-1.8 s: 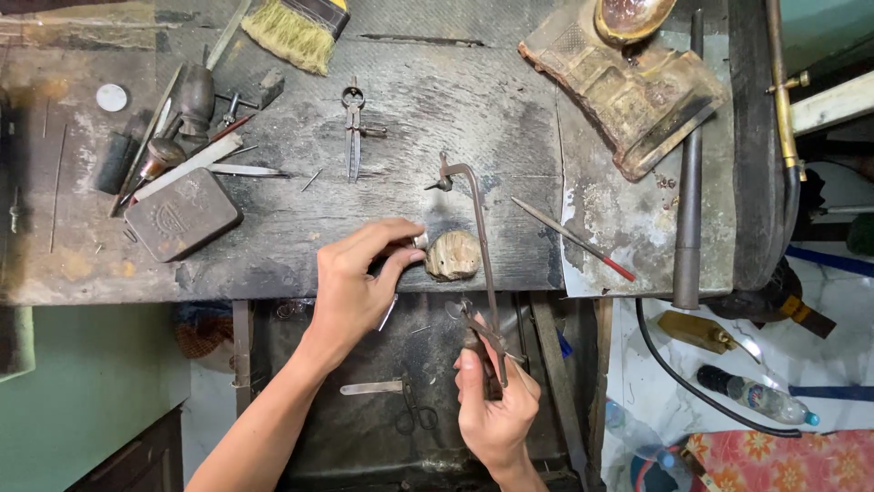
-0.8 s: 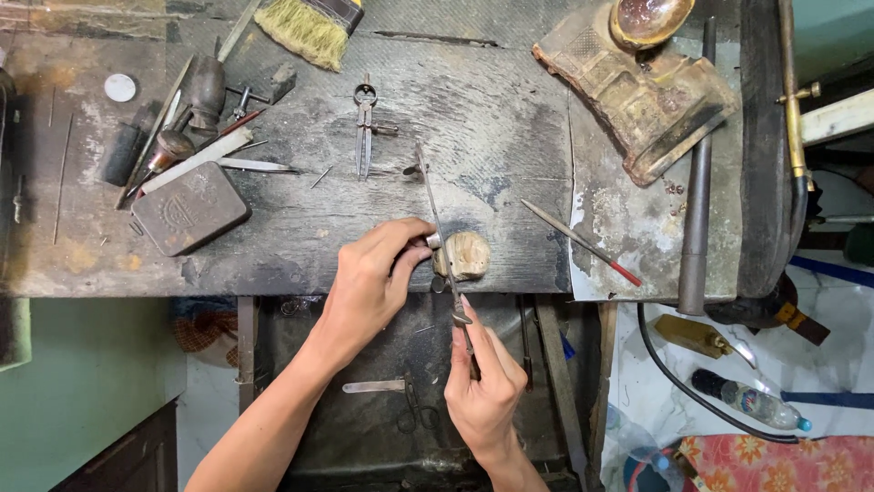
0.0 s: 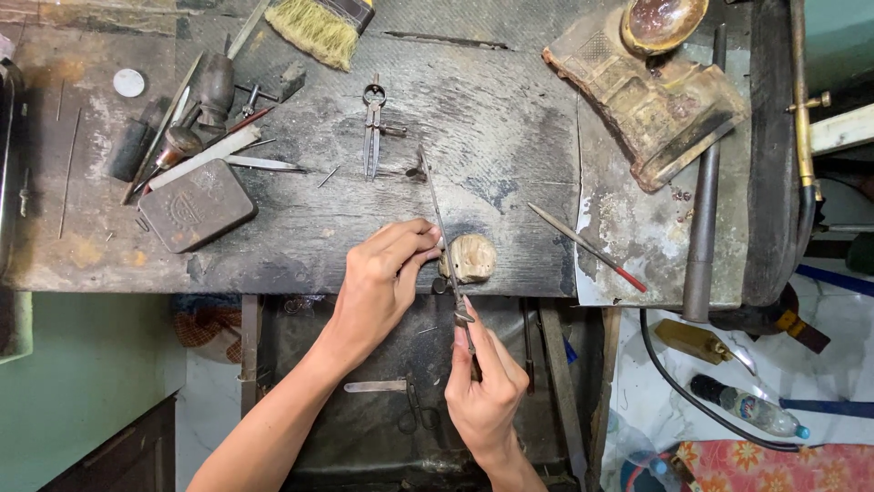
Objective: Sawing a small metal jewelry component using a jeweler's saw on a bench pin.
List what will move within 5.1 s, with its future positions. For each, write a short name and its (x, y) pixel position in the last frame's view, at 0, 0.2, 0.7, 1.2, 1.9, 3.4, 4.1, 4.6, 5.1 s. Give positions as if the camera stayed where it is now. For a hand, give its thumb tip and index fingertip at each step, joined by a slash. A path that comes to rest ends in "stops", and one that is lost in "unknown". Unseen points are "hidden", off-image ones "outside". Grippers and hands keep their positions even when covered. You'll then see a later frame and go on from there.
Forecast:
jeweler's saw: (447, 253) (447, 252) (441, 253) (439, 257) (451, 254) (449, 254) (463, 296) (445, 243) (443, 241)
right hand: (461, 333)/(466, 307) (461, 334)/(467, 308) (459, 334)/(461, 303) (463, 344)/(464, 313) (464, 339)/(467, 319) (463, 339)/(467, 314) (475, 382)/(479, 363) (460, 332)/(466, 309) (462, 330)/(462, 303)

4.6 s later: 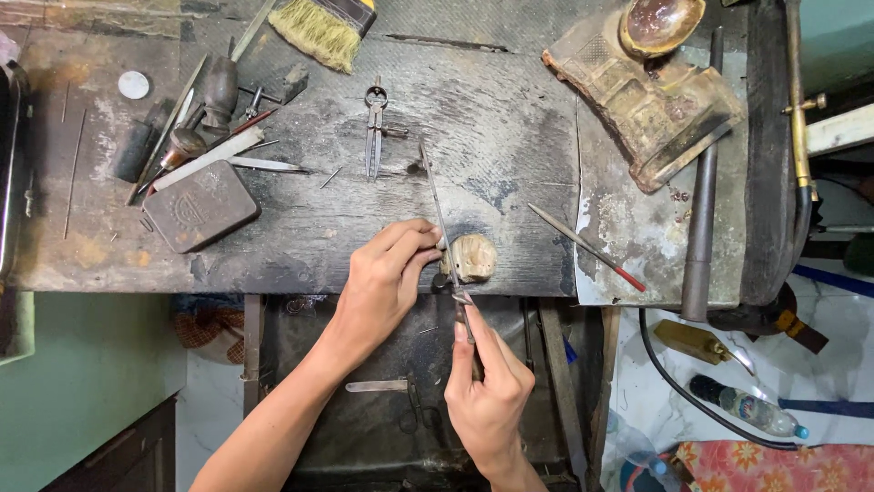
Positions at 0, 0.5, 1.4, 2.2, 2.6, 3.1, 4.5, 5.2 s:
jeweler's saw: (445, 243) (443, 241) (452, 268) (447, 245) (450, 257) (465, 286) (450, 280) (449, 251)
right hand: (461, 331)/(466, 308) (463, 329)/(463, 303) (466, 353)/(471, 329) (463, 332)/(467, 307) (465, 340)/(470, 320) (472, 374)/(479, 366) (460, 361)/(466, 336) (463, 337)/(467, 314)

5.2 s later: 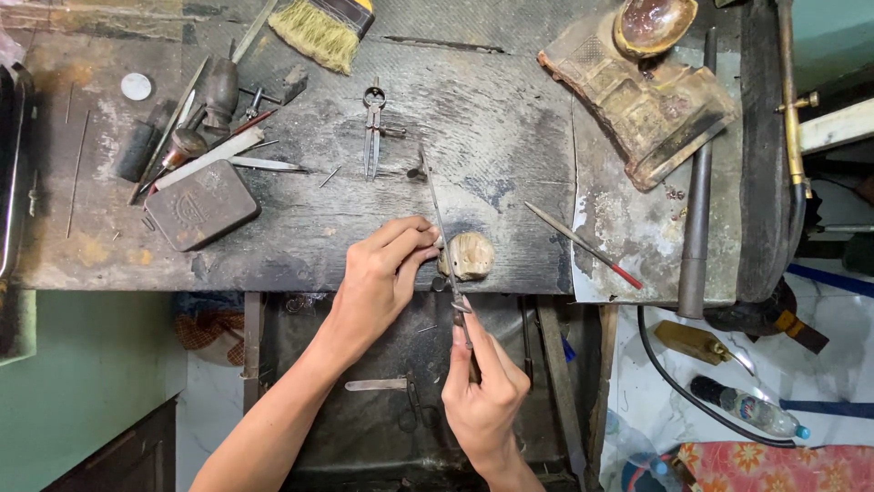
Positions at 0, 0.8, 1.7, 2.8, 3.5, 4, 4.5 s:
jeweler's saw: (445, 249) (447, 269) (443, 246) (458, 271) (441, 243) (446, 262) (455, 269)
right hand: (460, 333)/(464, 311) (457, 350)/(462, 331) (460, 333)/(466, 312) (466, 359)/(471, 341) (459, 328)/(464, 306) (458, 342)/(462, 321) (465, 354)/(472, 331)

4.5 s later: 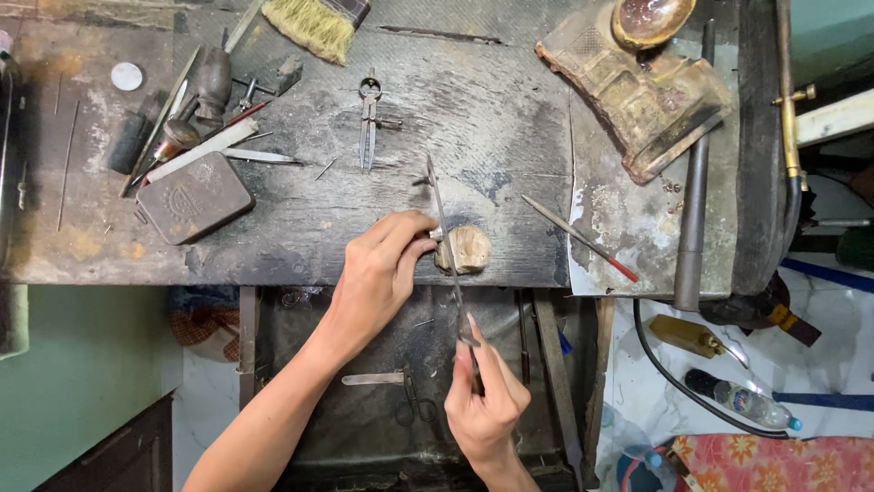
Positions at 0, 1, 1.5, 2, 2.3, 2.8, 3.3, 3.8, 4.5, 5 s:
jeweler's saw: (452, 262) (446, 261) (452, 264) (442, 239) (441, 238) (445, 238) (438, 237) (443, 255) (453, 249) (442, 236)
right hand: (462, 347)/(470, 325) (459, 341)/(466, 317) (464, 352)/(471, 333) (457, 326)/(463, 302) (457, 327)/(461, 301) (458, 324)/(461, 301) (453, 322)/(457, 298) (452, 338)/(462, 313) (460, 340)/(467, 319) (455, 322)/(460, 302)

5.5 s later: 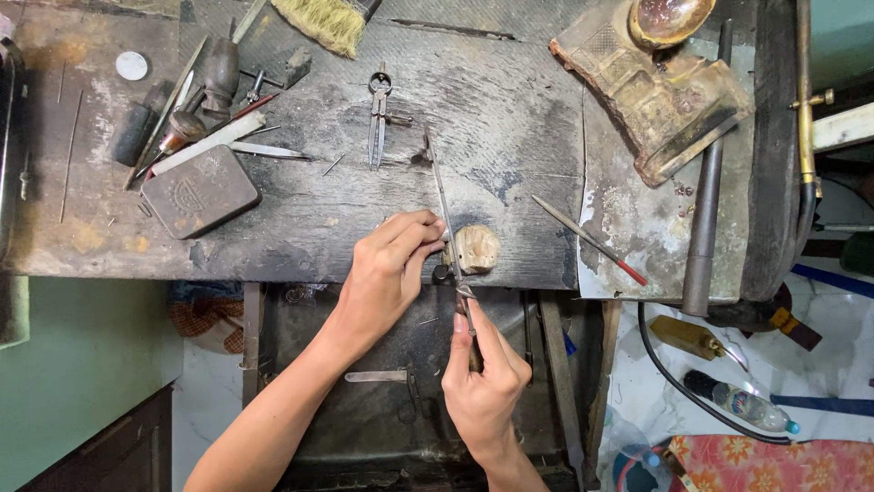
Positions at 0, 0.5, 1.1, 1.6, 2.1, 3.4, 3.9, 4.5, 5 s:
jeweler's saw: (449, 235) (453, 266) (452, 240) (447, 236) (447, 234) (447, 236) (453, 252) (450, 259) (436, 246)
right hand: (461, 322)/(467, 300) (460, 348)/(468, 326) (465, 329)/(469, 305) (463, 324)/(466, 299) (460, 324)/(466, 298) (463, 322)/(468, 299) (461, 337)/(469, 319) (467, 347)/(474, 321) (461, 325)/(463, 296)

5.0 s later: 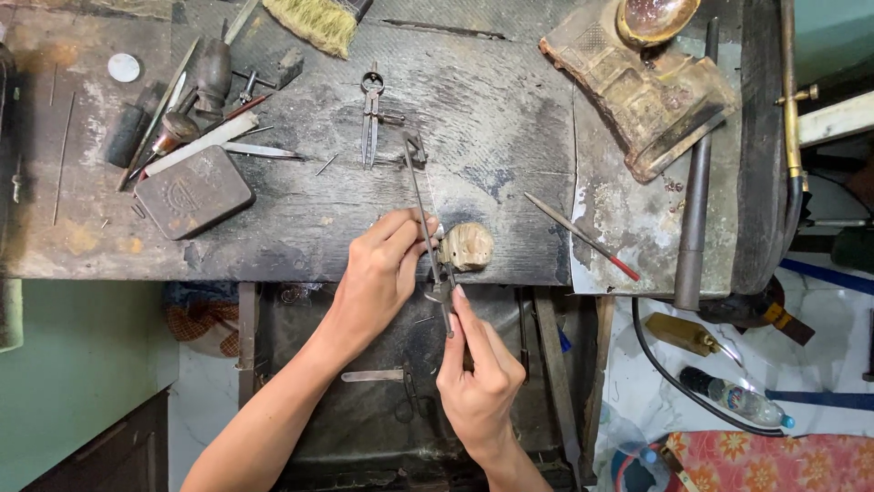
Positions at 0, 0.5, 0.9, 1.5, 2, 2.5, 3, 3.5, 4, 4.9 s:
jeweler's saw: (429, 243) (433, 259) (457, 286) (437, 240) (430, 238) (446, 282) (443, 239) (446, 234) (446, 259) (442, 236)
left hand: (424, 233)/(420, 247) (422, 233)/(424, 245) (429, 237)/(432, 234) stops
right hand: (455, 321)/(456, 292) (455, 340)/(461, 310) (461, 364)/(474, 338) (461, 322)/(462, 295) (456, 322)/(455, 293) (456, 359)/(465, 337) (461, 324)/(463, 299) (459, 321)/(461, 298) (456, 339)/(463, 315) (459, 321)/(462, 299)

